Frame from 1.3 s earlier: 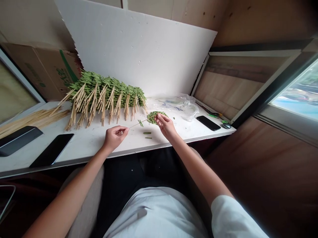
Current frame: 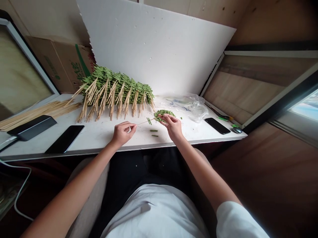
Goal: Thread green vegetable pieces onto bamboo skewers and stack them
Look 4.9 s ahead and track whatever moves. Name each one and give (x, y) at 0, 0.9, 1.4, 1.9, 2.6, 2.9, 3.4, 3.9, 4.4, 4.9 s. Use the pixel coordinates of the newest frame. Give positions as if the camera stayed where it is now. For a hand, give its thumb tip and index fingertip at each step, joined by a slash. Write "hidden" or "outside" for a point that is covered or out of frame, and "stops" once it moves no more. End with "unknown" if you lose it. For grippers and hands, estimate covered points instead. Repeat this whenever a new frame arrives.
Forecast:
short green bean piece: (162, 117) (152, 121) (149, 117) (149, 119) (150, 120) (150, 121) (151, 121) (151, 121) hidden hidden
short green bean piece: (154, 130) (154, 130) (154, 130) (164, 117) (164, 117) (164, 117) (164, 117) (161, 118) (154, 123) (149, 117)
right hand: (164, 114)/(163, 115) (155, 119)/(153, 120) (151, 131)/(153, 131) (165, 115)/(163, 116) (166, 116)/(164, 116) (166, 115)/(164, 115) (165, 116)/(164, 116) (165, 115)/(164, 116) (156, 120)/(155, 123) (153, 125)/(152, 125)

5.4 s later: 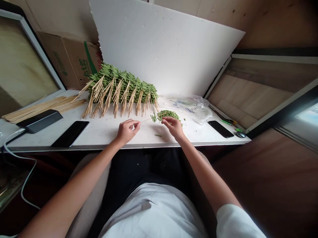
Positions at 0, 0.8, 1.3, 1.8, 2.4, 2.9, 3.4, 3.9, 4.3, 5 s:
right hand: (162, 120)/(162, 119) (170, 116)/(169, 116) (169, 116)/(169, 115) (169, 116)/(169, 115) (170, 115)/(169, 114) (169, 115)/(168, 115) (168, 116)/(168, 116) (169, 115)/(169, 115) (167, 116)/(166, 116) (157, 121)/(156, 121)

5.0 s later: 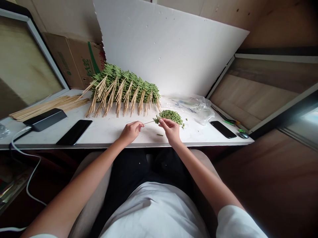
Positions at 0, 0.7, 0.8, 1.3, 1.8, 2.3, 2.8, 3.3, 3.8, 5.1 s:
short green bean piece: (160, 120) (170, 117) (170, 118) (172, 114) (168, 116) stops
right hand: (159, 121)/(159, 120) (171, 116)/(171, 114) (171, 116)/(171, 115) (172, 115)/(172, 114) (171, 115)/(170, 115) (171, 115)/(170, 115) (170, 116)/(170, 116) (170, 115)/(169, 115) (171, 115)/(169, 116) (169, 116)/(166, 118)

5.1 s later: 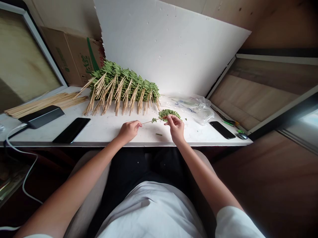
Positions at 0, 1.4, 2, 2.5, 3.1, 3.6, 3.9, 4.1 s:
short green bean piece: (166, 117) (168, 116) (167, 117) (167, 117) (168, 116) (166, 117) (164, 117) (157, 121)
right hand: (169, 116)/(166, 117) (170, 115)/(169, 114) (170, 115)/(168, 115) (169, 116)/(168, 116) (170, 115)/(168, 115) (168, 115)/(165, 116) (167, 117)/(164, 117) (160, 120)/(158, 122)

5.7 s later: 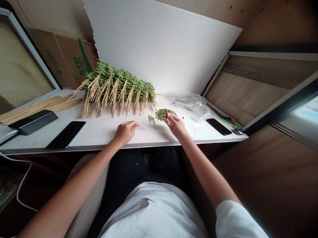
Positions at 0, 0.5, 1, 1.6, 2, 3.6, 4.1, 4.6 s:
short green bean piece: (165, 117) (163, 117) (163, 117) (161, 118) (156, 121) hidden hidden hidden
right hand: (168, 114)/(166, 115) (166, 115)/(165, 116) (166, 115)/(164, 116) (165, 116)/(163, 116) (158, 119)/(156, 120) unknown

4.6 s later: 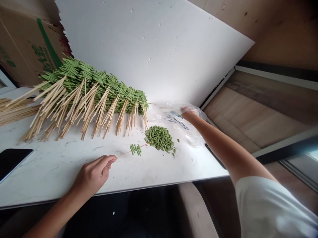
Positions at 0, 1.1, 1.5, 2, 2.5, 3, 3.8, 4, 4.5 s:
bamboo skewer with green bean pieces: (129, 152) (108, 163) (97, 187) (97, 187) hidden hidden hidden hidden hidden
long green bean: hidden (194, 129) (138, 159) (121, 157) (104, 171) (97, 175) (100, 170) (100, 172) (103, 177)
left hand: (108, 162)/(117, 160) (92, 163)/(93, 164) (117, 175)/(118, 155) (101, 154)/(106, 151) (123, 169)/(127, 162) (122, 173)/(126, 177) (122, 167)/(127, 152) (123, 168)/(128, 157) (123, 171)/(128, 175)
right hand: (177, 113)/(179, 110) (178, 138)/(176, 131) (130, 168)/(132, 161) (134, 173)/(138, 159) (128, 172)/(127, 167) (126, 178)/(126, 178) (129, 172)/(131, 161) (127, 175)/(127, 169) (126, 175)/(126, 176)

